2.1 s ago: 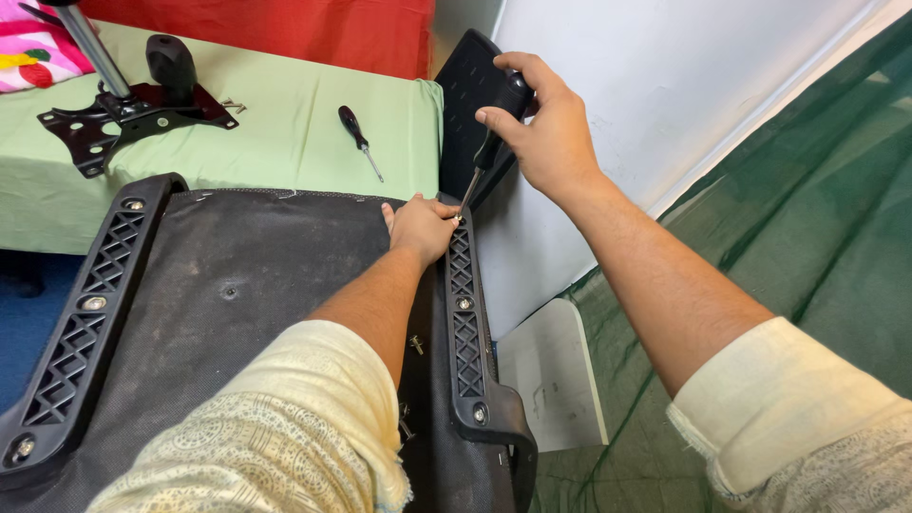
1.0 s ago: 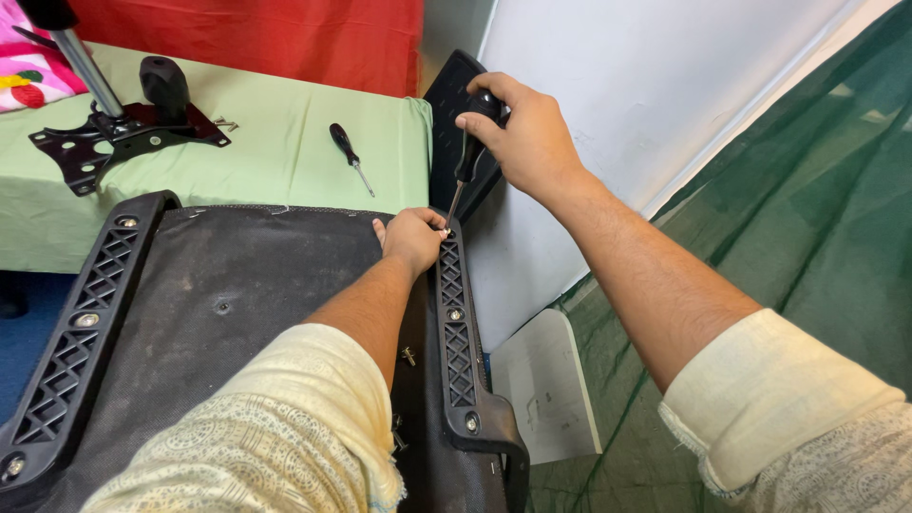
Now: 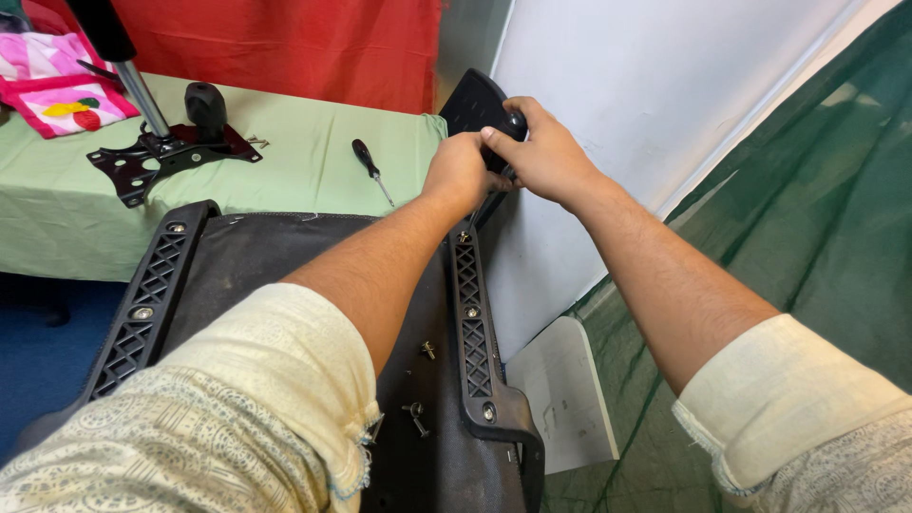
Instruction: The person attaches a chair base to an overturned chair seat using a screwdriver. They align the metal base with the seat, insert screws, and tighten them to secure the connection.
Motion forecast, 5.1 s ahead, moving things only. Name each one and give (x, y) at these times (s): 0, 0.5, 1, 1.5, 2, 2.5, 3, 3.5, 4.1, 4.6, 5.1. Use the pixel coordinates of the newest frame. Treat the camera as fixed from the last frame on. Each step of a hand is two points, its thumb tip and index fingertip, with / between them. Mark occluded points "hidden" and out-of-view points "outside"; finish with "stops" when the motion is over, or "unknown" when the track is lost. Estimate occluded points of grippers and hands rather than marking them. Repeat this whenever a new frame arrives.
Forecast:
left hand: (505, 188)/(499, 161) (503, 195)/(498, 173) (490, 184)/(496, 160) (489, 182)/(490, 146) (496, 190)/(491, 160) (498, 183)/(485, 167) (496, 182)/(481, 153) (487, 180)/(484, 154) (491, 184)/(487, 155) (491, 190)/(483, 169) (505, 190)/(490, 159)
right hand: (488, 134)/(507, 108) (483, 141)/(501, 138) (482, 151)/(503, 137) (491, 156)/(494, 124) (485, 155)/(503, 110) (471, 142)/(500, 127) (473, 134)/(491, 108) (485, 144)/(487, 120) (486, 142)/(481, 117) (474, 140)/(492, 95) (475, 142)/(510, 128)

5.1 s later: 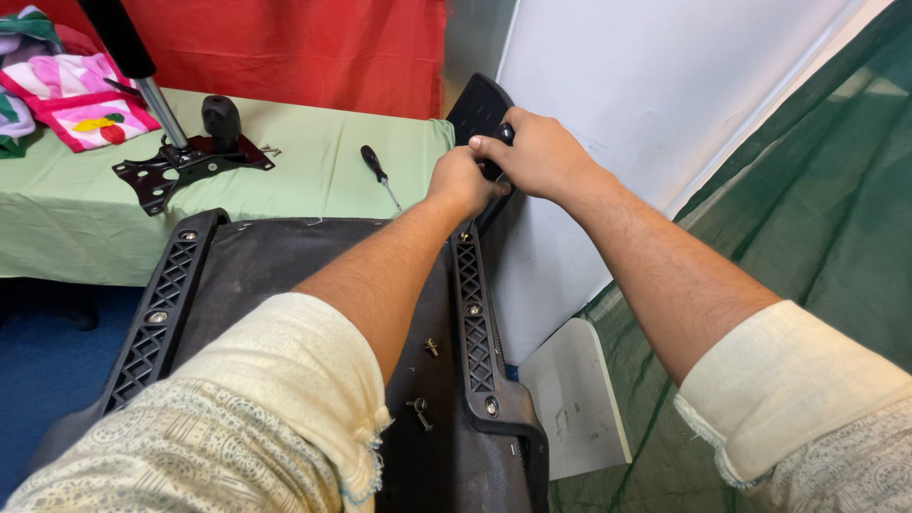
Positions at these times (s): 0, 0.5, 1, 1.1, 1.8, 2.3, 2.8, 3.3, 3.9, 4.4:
right hand: (475, 144)/(510, 129) (483, 152)/(505, 145) (494, 151)/(498, 119) (495, 153)/(509, 127) (491, 153)/(511, 129) (488, 140)/(488, 111) (490, 148)/(510, 112) (484, 139)/(515, 125) (489, 138)/(519, 133) (493, 146)/(517, 137)

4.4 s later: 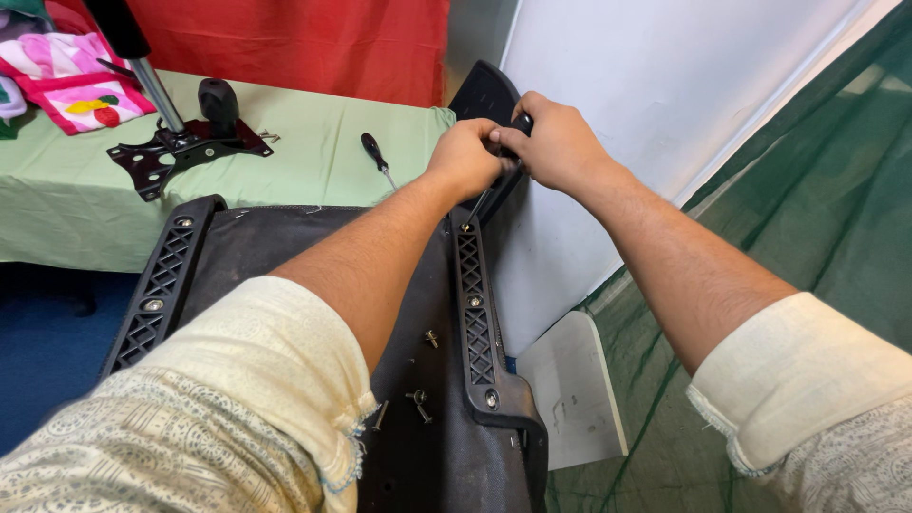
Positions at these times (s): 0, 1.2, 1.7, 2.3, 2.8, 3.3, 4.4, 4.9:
right hand: (499, 137)/(524, 129) (498, 140)/(496, 121) (498, 146)/(517, 139) (494, 141)/(521, 126) (488, 140)/(517, 123) (495, 141)/(519, 131) (510, 145)/(520, 116) (499, 130)/(530, 128)

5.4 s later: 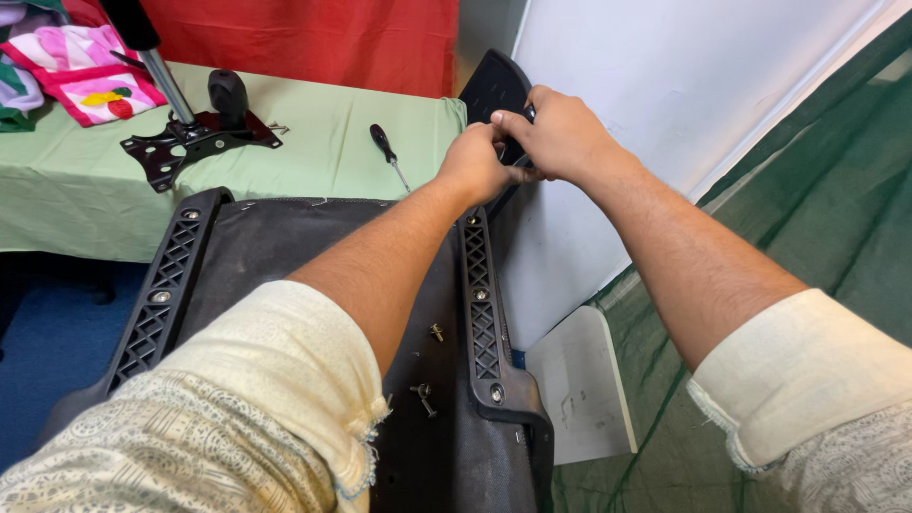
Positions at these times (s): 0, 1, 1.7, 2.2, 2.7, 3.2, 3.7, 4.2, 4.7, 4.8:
left hand: (531, 179)/(513, 136) (505, 168)/(502, 146) (508, 172)/(503, 145) (513, 176)/(501, 154) (496, 167)/(503, 148) (507, 173)/(502, 153) (510, 173)/(499, 153) (495, 173)/(495, 152) (507, 173)/(499, 151) (505, 168)/(504, 145)
right hand: (497, 116)/(532, 117) (500, 119)/(509, 79) (514, 131)/(509, 96) (485, 118)/(532, 99) (503, 138)/(520, 126) (503, 142)/(520, 109) (488, 131)/(532, 113) (488, 132)/(522, 118) (498, 135)/(501, 101) (500, 135)/(505, 118)

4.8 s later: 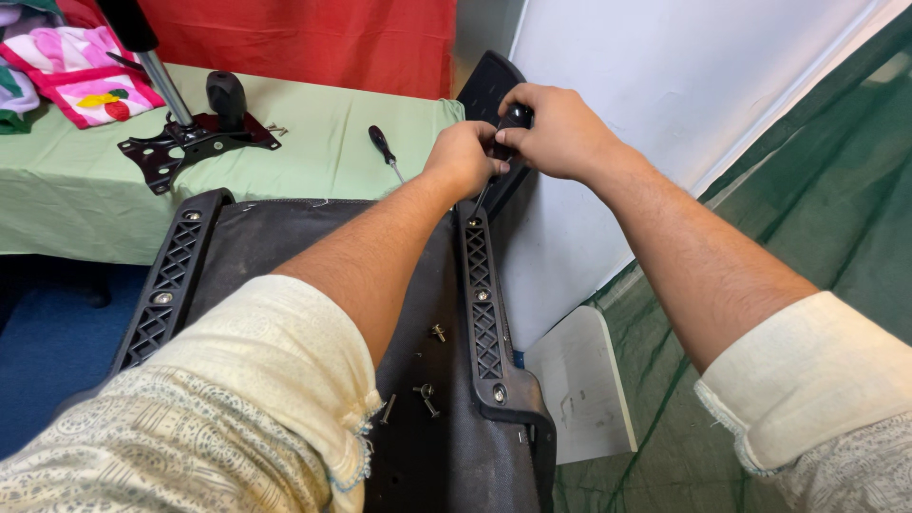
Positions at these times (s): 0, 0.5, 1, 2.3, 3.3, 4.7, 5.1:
left hand: (505, 170)/(504, 147) (520, 177)/(503, 144) (500, 166)/(497, 143) (509, 173)/(500, 142) (514, 172)/(500, 155) (510, 171)/(502, 150) (501, 176)/(499, 168)
right hand: (501, 137)/(506, 121) (488, 123)/(532, 128) (498, 137)/(505, 114) (504, 133)/(499, 112) (486, 125)/(510, 103) (505, 130)/(515, 114) (500, 138)/(486, 101)

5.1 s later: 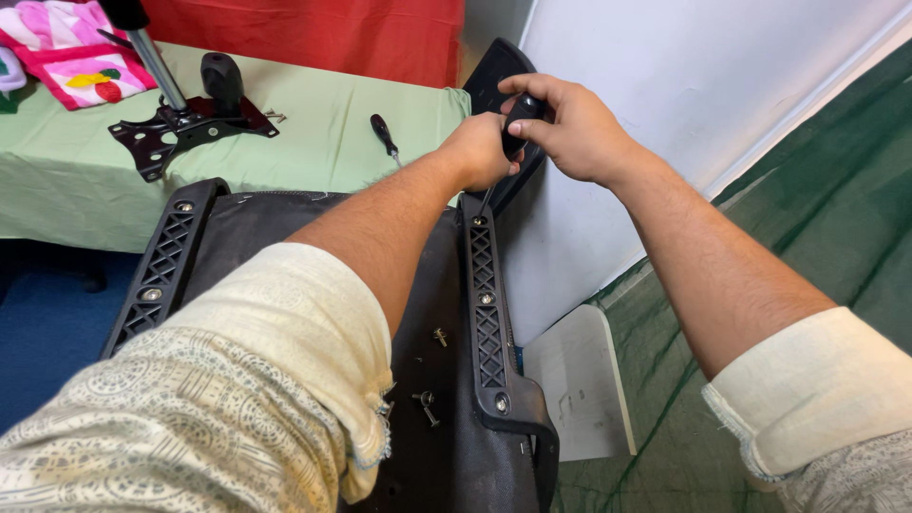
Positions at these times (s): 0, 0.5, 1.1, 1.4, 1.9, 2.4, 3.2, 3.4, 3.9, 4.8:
left hand: (512, 168)/(510, 161) (526, 165)/(507, 140) (518, 158)/(510, 148) (518, 159)/(511, 146) (514, 159)/(506, 136) (517, 169)/(505, 139) (514, 160)/(506, 134) (513, 161)/(506, 134) (513, 162)/(499, 143) (517, 160)/(503, 141)
right hand: (514, 129)/(501, 90) (501, 110)/(522, 85) (517, 119)/(506, 89) (509, 114)/(517, 91) (502, 118)/(491, 84) (515, 129)/(507, 88) (508, 124)/(494, 86) (507, 125)/(495, 87) (494, 127)/(500, 86) (496, 117)/(513, 87)

